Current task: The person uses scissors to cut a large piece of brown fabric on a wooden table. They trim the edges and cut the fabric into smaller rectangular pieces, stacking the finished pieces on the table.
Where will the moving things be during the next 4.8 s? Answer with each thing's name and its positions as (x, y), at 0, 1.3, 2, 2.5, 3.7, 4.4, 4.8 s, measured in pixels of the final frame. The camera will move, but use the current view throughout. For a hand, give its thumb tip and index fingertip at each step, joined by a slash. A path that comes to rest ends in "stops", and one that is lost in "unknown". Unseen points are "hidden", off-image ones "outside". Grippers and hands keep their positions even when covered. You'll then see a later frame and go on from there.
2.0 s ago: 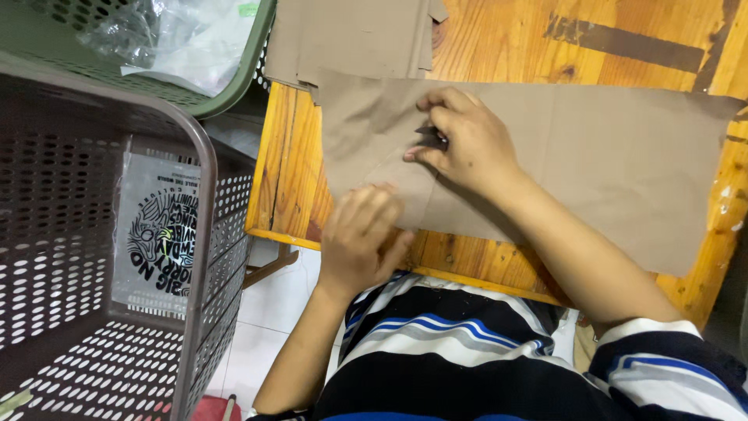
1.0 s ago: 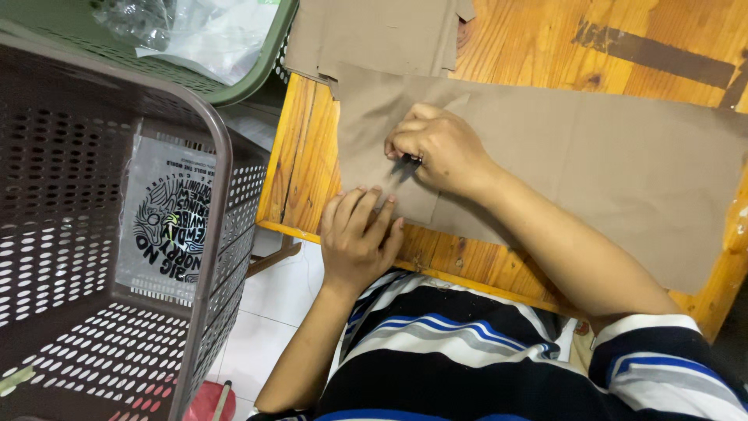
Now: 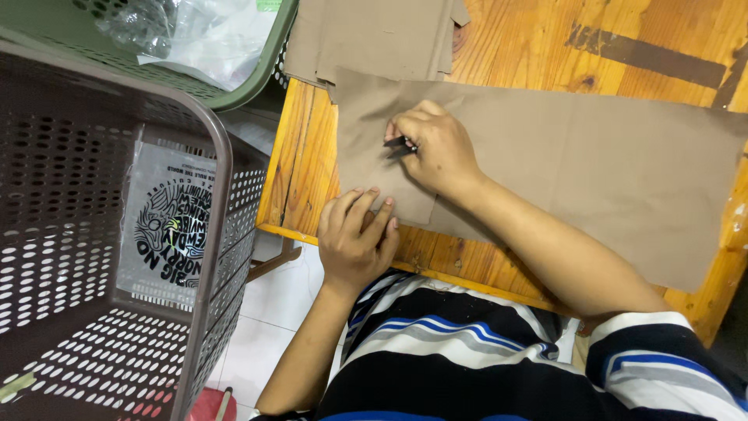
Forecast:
brown fabric piece: (538, 171) (538, 171) (538, 171) (550, 178) (620, 190) (610, 181) (606, 182)
small black thread snips: (401, 146) (466, 99) outside (707, 232) (567, 195) (588, 212) (564, 221)
left hand: (392, 217)/(393, 201) (391, 218)/(392, 204) (375, 203)/(349, 177) (380, 193)/(366, 184) (499, 177)/(500, 133) (514, 203)/(491, 128) (487, 181)/(484, 124)
right hand: (393, 144)/(403, 147) (450, 85)/(450, 104) (727, 88)/(747, 75) (684, 211)/(708, 225) (543, 205)/(558, 205) (553, 200)/(575, 216) (533, 234)/(574, 223)

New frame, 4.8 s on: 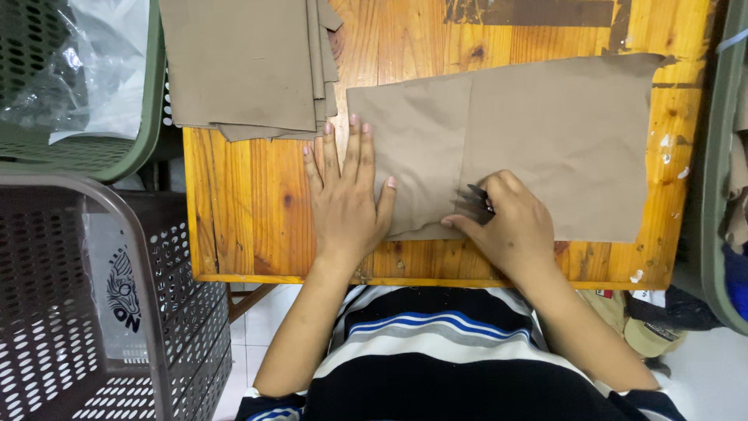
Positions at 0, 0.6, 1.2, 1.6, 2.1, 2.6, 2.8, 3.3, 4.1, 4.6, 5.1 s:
brown fabric piece: (505, 154) (517, 183) (513, 188) (512, 182) (515, 179) (514, 179) (515, 180) (516, 183) (516, 184) (515, 187) (523, 187)
small black thread snips: (475, 203) (464, 280) (437, 133) (450, 124) (419, 144) (416, 148) (415, 149) (413, 151) (413, 152) (515, 26) (454, 135)
left hand: (389, 183)/(367, 128) (420, 230)/(409, 188) (399, 171)/(383, 168) (407, 161)/(403, 155) (409, 160)/(409, 153) (408, 158)/(409, 150) (408, 159)/(409, 148) (410, 160)/(411, 149) (410, 161)/(411, 151) (407, 156)/(406, 154) (292, 142)/(308, 146)
right hand: (449, 223)/(483, 204) (467, 270)/(463, 258) (411, 159)/(442, 145) (426, 154)/(443, 124) (418, 152)/(409, 137) (415, 152)/(407, 143) (413, 153)/(407, 145) (415, 150)/(409, 147) (414, 153)/(407, 149) (499, 68)/(481, 24) (427, 156)/(431, 135)

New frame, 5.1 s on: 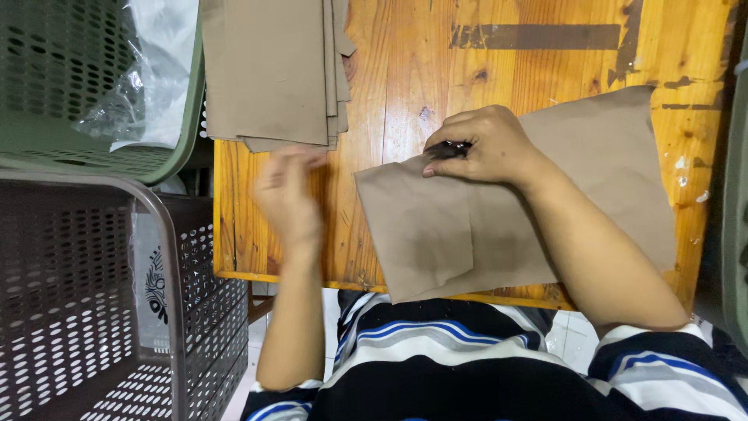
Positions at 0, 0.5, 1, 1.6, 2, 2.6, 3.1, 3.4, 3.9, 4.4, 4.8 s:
brown fabric piece: (517, 201) (511, 207) (511, 207) (515, 202) (470, 197) (529, 186) (508, 178) (510, 188) (522, 181) (560, 189) (579, 191)
small black thread snips: (449, 150) (441, 138) (475, 129) (685, 208) (653, 215) (652, 229) (580, 213) (566, 234) (609, 229) (604, 235) (628, 256)
left hand: (297, 151)/(311, 155) (381, 213)/(359, 170) (413, 224)/(375, 169) (384, 229)/(362, 232) (338, 203)/(323, 202) (512, 216)/(510, 161) (464, 248)/(458, 178) (444, 227)/(443, 183) (456, 212)/(436, 196) (541, 188)/(529, 191) (576, 207)/(592, 168)
right hand: (423, 168)/(427, 149) (428, 153)/(438, 130) (452, 155)/(470, 124) (635, 202)/(681, 221) (600, 214)/(647, 236) (610, 213)/(637, 247) (547, 204)/(565, 224) (544, 235)/(558, 246) (579, 220)/(607, 232) (572, 231)/(604, 246) (589, 237)/(614, 266)

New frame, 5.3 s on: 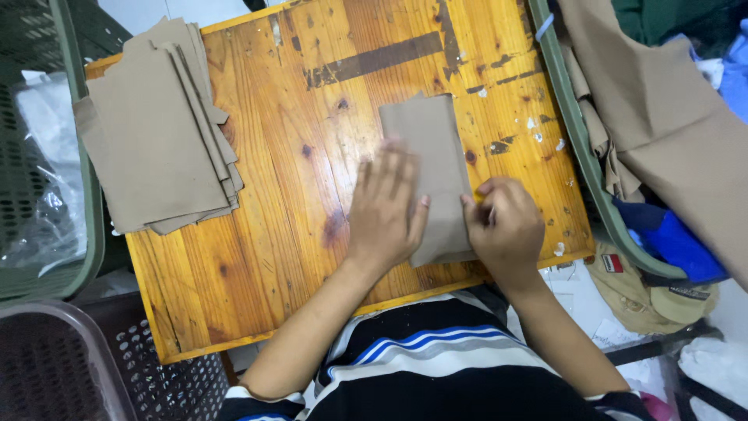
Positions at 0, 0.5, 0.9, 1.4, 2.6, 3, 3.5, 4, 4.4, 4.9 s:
brown fabric piece: (428, 179) (428, 179) (428, 179) (421, 184) (148, 133) (155, 140) stops
small black thread snips: (490, 214) (460, 267) (459, 271) (478, 204) (192, 104) (193, 99) (207, 106) (306, 128) (404, 97) (418, 93)
left hand: (428, 196)/(416, 156) (429, 175)/(451, 145) (442, 176)/(467, 150) (401, 178)/(378, 161) (153, 154)/(117, 120) (171, 188)/(123, 151) (259, 235)/(205, 177) (277, 265)/(278, 221) (227, 122)/(218, 97) (335, 176)/(320, 153)
right hand: (462, 199)/(480, 212) (436, 234)/(436, 230) (432, 232)/(449, 247) (456, 191)/(478, 210) (163, 137)/(195, 124) (176, 136)/(195, 122) (184, 125)/(207, 128) (289, 84)/(311, 122) (387, 84)/(404, 113) (411, 68)/(416, 103)

